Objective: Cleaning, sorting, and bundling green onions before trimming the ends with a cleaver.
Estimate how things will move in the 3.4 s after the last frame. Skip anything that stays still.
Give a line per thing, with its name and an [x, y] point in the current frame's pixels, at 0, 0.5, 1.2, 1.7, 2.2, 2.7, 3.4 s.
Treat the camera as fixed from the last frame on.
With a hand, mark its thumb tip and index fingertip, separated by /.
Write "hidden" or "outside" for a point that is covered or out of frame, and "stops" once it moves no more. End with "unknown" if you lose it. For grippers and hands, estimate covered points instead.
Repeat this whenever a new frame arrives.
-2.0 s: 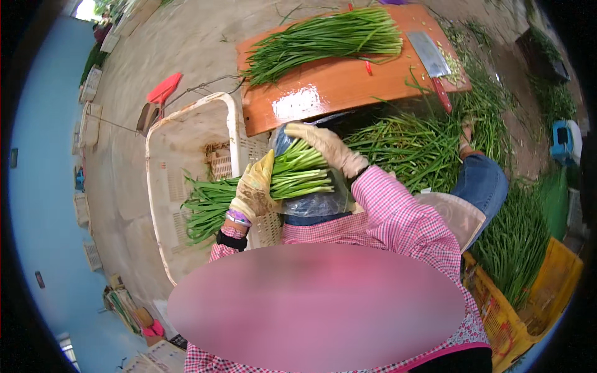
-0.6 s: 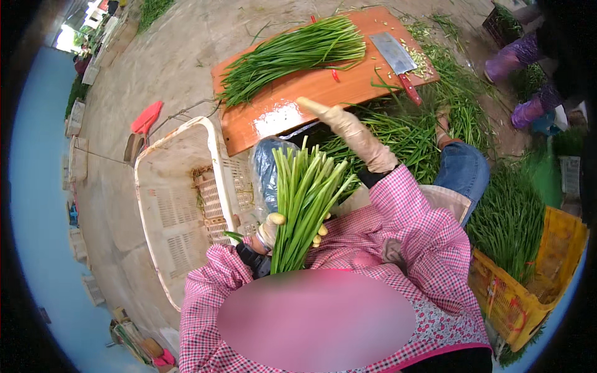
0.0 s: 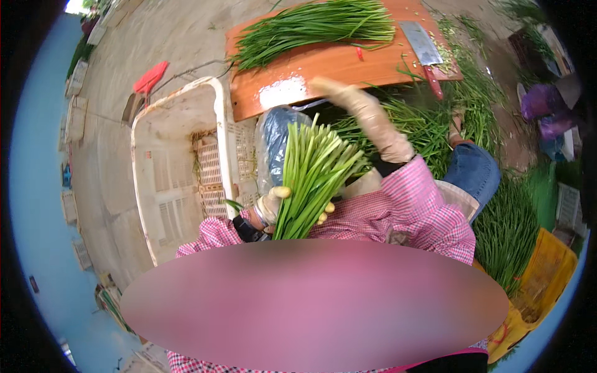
handful of green onions: [306, 186] [299, 194] [303, 184] [319, 175] [324, 173] [315, 175] [314, 190]
left hand: [284, 187]/[328, 190] [289, 194]/[319, 190] [299, 185]/[321, 179] [311, 169]/[314, 154] [328, 186]/[335, 166] [324, 187]/[336, 168] [329, 194]/[339, 171]
right hand: [339, 93]/[319, 89] [302, 176]/[295, 166] [325, 167]/[316, 144] [329, 154]/[314, 132] [321, 149]/[315, 135] [345, 124]/[348, 102] [338, 127]/[334, 122]

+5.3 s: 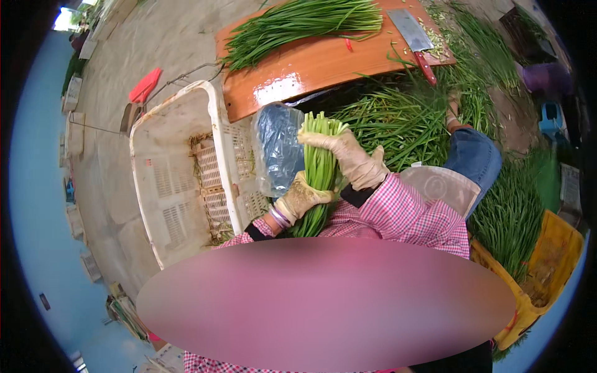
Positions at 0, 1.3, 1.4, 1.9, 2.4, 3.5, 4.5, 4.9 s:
handful of green onions: [320, 177] [300, 181] [302, 182] [287, 199] [281, 214] outside [303, 9] [309, 12]
left hand: [333, 201]/[332, 180] [311, 188]/[317, 173] [311, 187]/[319, 174] [304, 201]/[313, 184] [281, 224]/[315, 212] [249, 1]/outside [336, 23]/outside [336, 20]/[331, 1]
right hand: [303, 139]/[303, 127] [329, 157]/[329, 145] [321, 160]/[322, 151] [314, 175]/[299, 151] [325, 147]/[280, 135] outside [347, 2]/[346, 3] outside

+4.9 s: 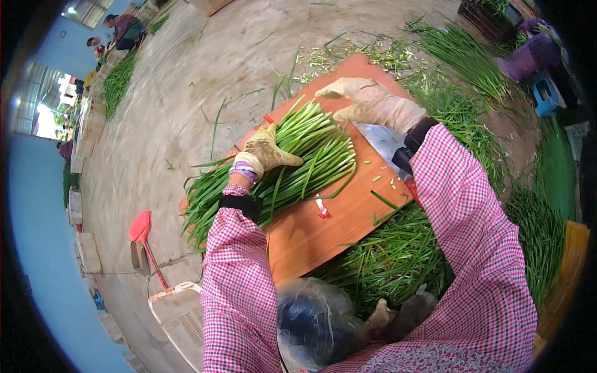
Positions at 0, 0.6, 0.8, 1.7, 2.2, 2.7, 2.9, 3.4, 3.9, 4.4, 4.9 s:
handful of green onions: [261, 159] [264, 157] [264, 155] [271, 161] [271, 163] [266, 165] [265, 169] [258, 182] stops
large bunch of green onions: [289, 182] [289, 182] [289, 182] [289, 182] [289, 182] [289, 182] [280, 198] [272, 205] hidden hidden hidden
left hand: [296, 161]/[281, 125] [299, 167]/[275, 126] [297, 164]/[278, 128] [295, 183]/[269, 121] [297, 192]/[275, 127] [295, 186]/[277, 124] [294, 183]/[278, 126] [306, 191]/[285, 132] [308, 189]/[286, 142] [304, 205]/[270, 145] [298, 188]/[272, 147]
right hand: [336, 115]/[318, 96] [304, 95]/[294, 106] [323, 87]/[310, 88] [342, 147]/[343, 144] [343, 136]/[343, 137] [348, 165]/[331, 123] [332, 200]/[297, 157] [335, 165]/[284, 130] [326, 173]/[274, 138] [318, 174]/[275, 134] [269, 145]/[266, 133]

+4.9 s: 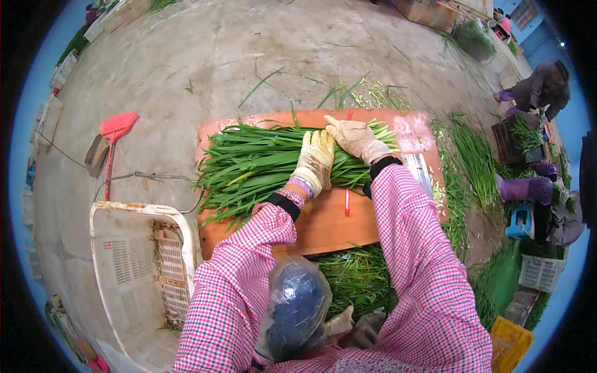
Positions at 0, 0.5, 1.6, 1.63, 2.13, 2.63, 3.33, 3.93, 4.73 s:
handful of green onions: [289, 152] [290, 158] [292, 184] [290, 183] [296, 182] [292, 179] [296, 181] [296, 182] [294, 186]
red tie strip: [347, 201] [347, 201] [347, 201] [347, 201] [347, 201] [347, 201] [347, 201] [346, 227] [351, 187]
left hand: [324, 178]/[328, 133] [320, 182]/[322, 154] [322, 212]/[327, 174] [323, 214]/[327, 175] [337, 214]/[340, 149] [329, 202]/[338, 157] [331, 199]/[339, 170] [331, 197]/[339, 170] [358, 204]/[347, 169]
right hand: [329, 129]/[328, 119] [325, 145]/[328, 143] [362, 206]/[339, 170] [362, 206]/[340, 169] [359, 198]/[347, 171] [372, 223]/[377, 201] [397, 283]/[403, 267] [341, 247]/[341, 242] [348, 175]/[356, 173]

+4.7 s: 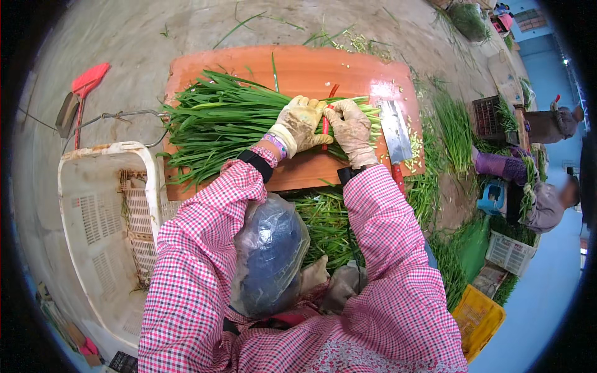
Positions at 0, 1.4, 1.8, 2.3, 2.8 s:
red tie strip: [326, 126] [323, 141] [321, 143] [322, 139] [325, 139]
left hand: [332, 142]/[323, 106] [326, 149]/[331, 111] [325, 146]/[331, 112] stops
right hand: [324, 111]/[332, 110] [330, 122]/[331, 117] [328, 123]/[331, 121] [329, 127]/[331, 124] [322, 135]/[331, 118]

